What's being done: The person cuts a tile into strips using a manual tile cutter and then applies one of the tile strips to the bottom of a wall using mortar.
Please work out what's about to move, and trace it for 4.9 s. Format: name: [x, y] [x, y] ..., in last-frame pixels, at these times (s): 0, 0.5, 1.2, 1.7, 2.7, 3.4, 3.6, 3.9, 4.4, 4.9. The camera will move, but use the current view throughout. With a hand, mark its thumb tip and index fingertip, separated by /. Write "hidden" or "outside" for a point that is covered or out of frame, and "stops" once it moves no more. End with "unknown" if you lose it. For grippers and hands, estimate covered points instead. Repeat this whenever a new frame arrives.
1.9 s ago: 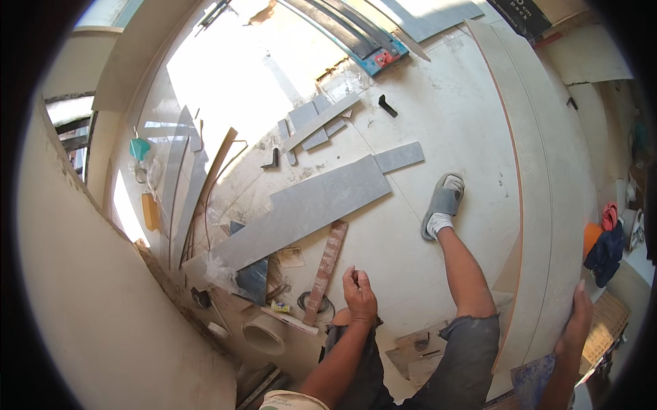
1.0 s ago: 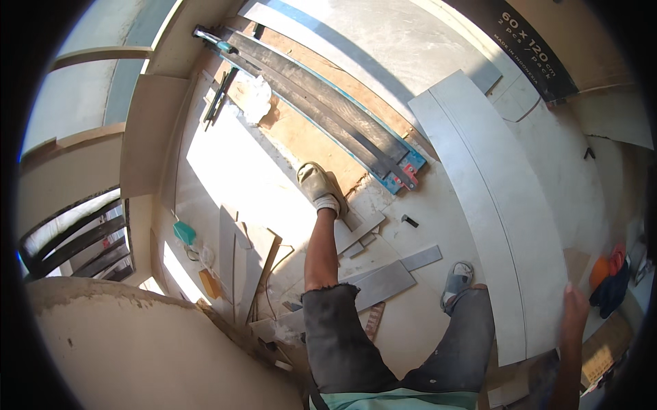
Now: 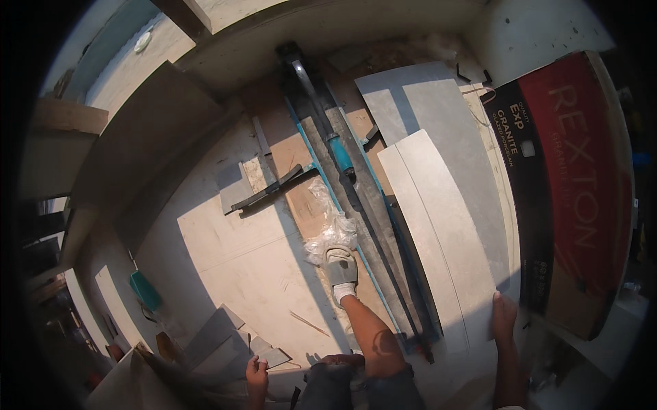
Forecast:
long light grey tile with a marked line: [447, 231] [401, 170] [359, 159] [351, 164] [348, 166] [346, 165] [348, 167] [350, 173] [350, 173] [308, 172]
left hand: [263, 361]/[259, 357] [330, 204]/[331, 203] [340, 177]/[336, 174] [333, 172]/[328, 170] [329, 174]/[324, 172] [328, 174]/[323, 172] [329, 178]/[324, 176] [333, 185]/[327, 186] [242, 148]/[239, 140] [228, 148]/[229, 151]
right hand: [497, 295]/[498, 309] [448, 213]/[451, 227] [400, 201]/[404, 214] [394, 197]/[395, 207] [393, 196]/[393, 204] [390, 195]/[395, 208] [393, 200]/[397, 212] [397, 205]/[400, 216] [396, 205]/[403, 209] [283, 142]/[287, 140]

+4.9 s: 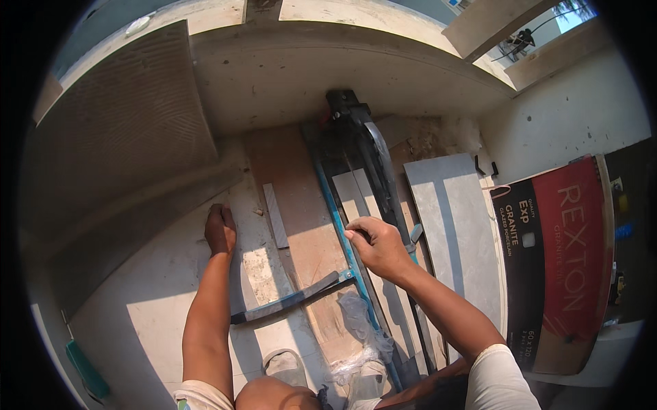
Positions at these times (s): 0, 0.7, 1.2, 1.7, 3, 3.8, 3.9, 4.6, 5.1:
long light grey tile with a marked line: [388, 287] [380, 267] [387, 267] [387, 266] [391, 270] stops
tile cutter lever with teal grip: [395, 205] [395, 205] [395, 205] [395, 205] [395, 205] [395, 205] [395, 205] [414, 242] [413, 242]
right hand: [350, 234]/[352, 231] [347, 159]/[349, 150] [349, 160]/[352, 157] [349, 162]/[351, 158] [318, 186]/[316, 176] [386, 229]/[399, 216] [394, 231]/[410, 217] [411, 289]/[423, 284] [412, 284]/[426, 280]

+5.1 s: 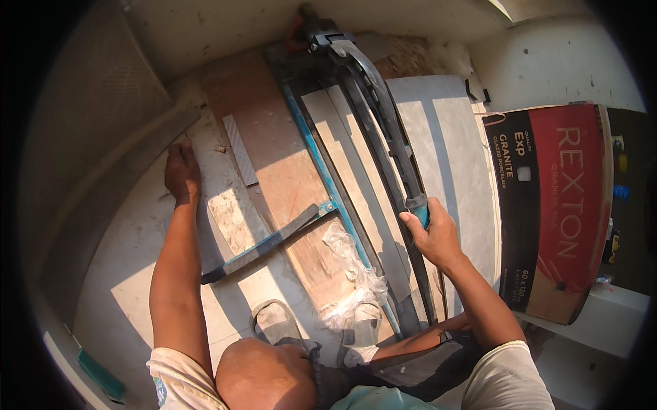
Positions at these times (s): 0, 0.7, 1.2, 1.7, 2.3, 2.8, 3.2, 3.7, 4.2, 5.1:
long light grey tile with a marked line: [378, 195] [378, 195] [366, 194] [370, 207] [377, 197] [375, 197] [375, 197] [374, 178] [368, 180] [368, 178]
tile cutter lever with teal grip: [403, 164] [386, 148] stops
left hand: [187, 143]/[183, 149] [298, 183]/[286, 175] [351, 222]/[345, 220] [354, 221]/[348, 213] [353, 206]/[346, 196] [352, 206]/[344, 192] [351, 206]/[343, 193] [355, 209]/[343, 190] [358, 212]/[346, 194] [353, 214]/[343, 197]
right hand: [405, 215]/[421, 210] [423, 193]/[428, 193] [425, 253]/[428, 262] [425, 259]/[425, 264] [420, 254]/[422, 260] [421, 253]/[423, 258] [422, 250]/[425, 256] [408, 190]/[406, 188] [400, 189]/[403, 185] [398, 190]/[402, 189]

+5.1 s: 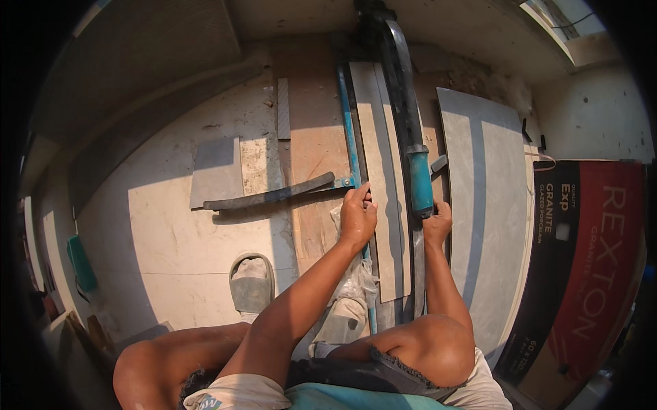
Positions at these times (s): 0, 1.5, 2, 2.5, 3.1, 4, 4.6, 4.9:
long light grey tile with a marked line: [400, 179] [395, 182] [397, 183] [399, 183] [399, 182] [399, 183] [396, 186] [393, 195]
tile cutter lever with teal grip: [414, 136] [416, 137] [425, 140] [429, 142] [429, 139] [430, 138] [434, 162] [437, 173]
left hand: [373, 205]/[369, 185] [373, 201]/[366, 179] [371, 200]/[367, 180] [372, 200]/[367, 179] [373, 200]/[367, 178] [373, 201]/[367, 179] [372, 200]/[365, 177] [373, 199]/[367, 170]
right hand: [426, 199]/[431, 200] [409, 190]/[426, 181] [419, 199]/[445, 171] [424, 201]/[450, 172] [424, 198]/[450, 170] [425, 198]/[453, 169] [426, 222]/[455, 193] [428, 232]/[459, 202]

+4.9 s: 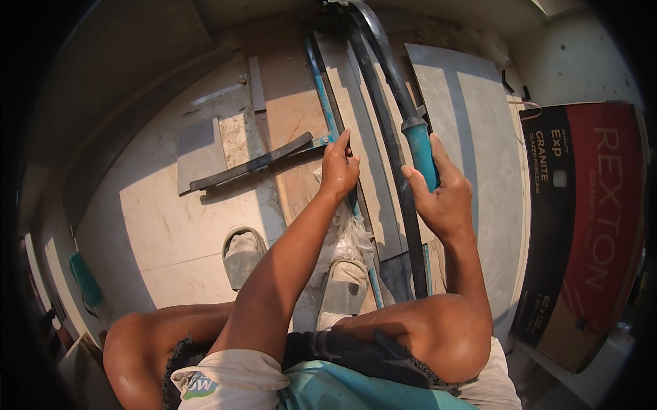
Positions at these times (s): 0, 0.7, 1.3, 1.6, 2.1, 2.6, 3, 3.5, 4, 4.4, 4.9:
tile cutter lever with teal grip: [406, 106] [421, 147] [432, 200] [439, 225] [444, 259] [443, 271] [441, 269] [452, 295] [432, 292] [423, 296] [415, 285]
left hand: [357, 158]/[347, 130] [353, 158]/[346, 129] [354, 156]/[343, 125] [353, 156]/[343, 128] [350, 155]/[334, 125] [305, 138]/[314, 112] [302, 66]/[304, 54] [411, 242]/[416, 250] [313, 256]/[322, 253] [326, 245]/[359, 233] [318, 248]/[354, 229]
right hand: [411, 170]/[438, 138] [420, 215]/[449, 178] [423, 264]/[453, 229] [424, 286]/[455, 256] [426, 320]/[452, 294] [422, 327]/[445, 307] [423, 343]/[444, 323] [427, 366]/[442, 359] [424, 361]/[437, 349] [419, 345]/[433, 331] [420, 345]/[434, 333]

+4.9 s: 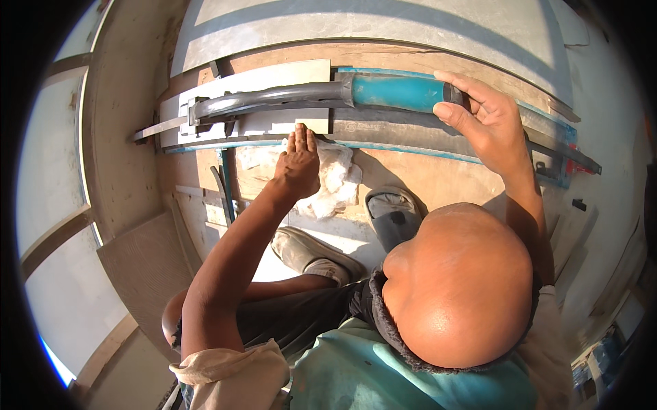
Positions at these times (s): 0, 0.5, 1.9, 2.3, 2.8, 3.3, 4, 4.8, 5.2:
tile cutter lever with teal grip: [318, 93] [360, 91] [462, 106] [472, 108] [475, 109] [475, 110] [486, 114] [470, 110] [436, 105]
right hand: [440, 109]/[437, 77] [482, 115]/[478, 86] [555, 144]/[553, 117] [560, 147]/[557, 122] [564, 149]/[559, 124] [562, 148]/[556, 123] [568, 150]/[562, 126] [550, 149]/[549, 119] [532, 153]/[536, 116]

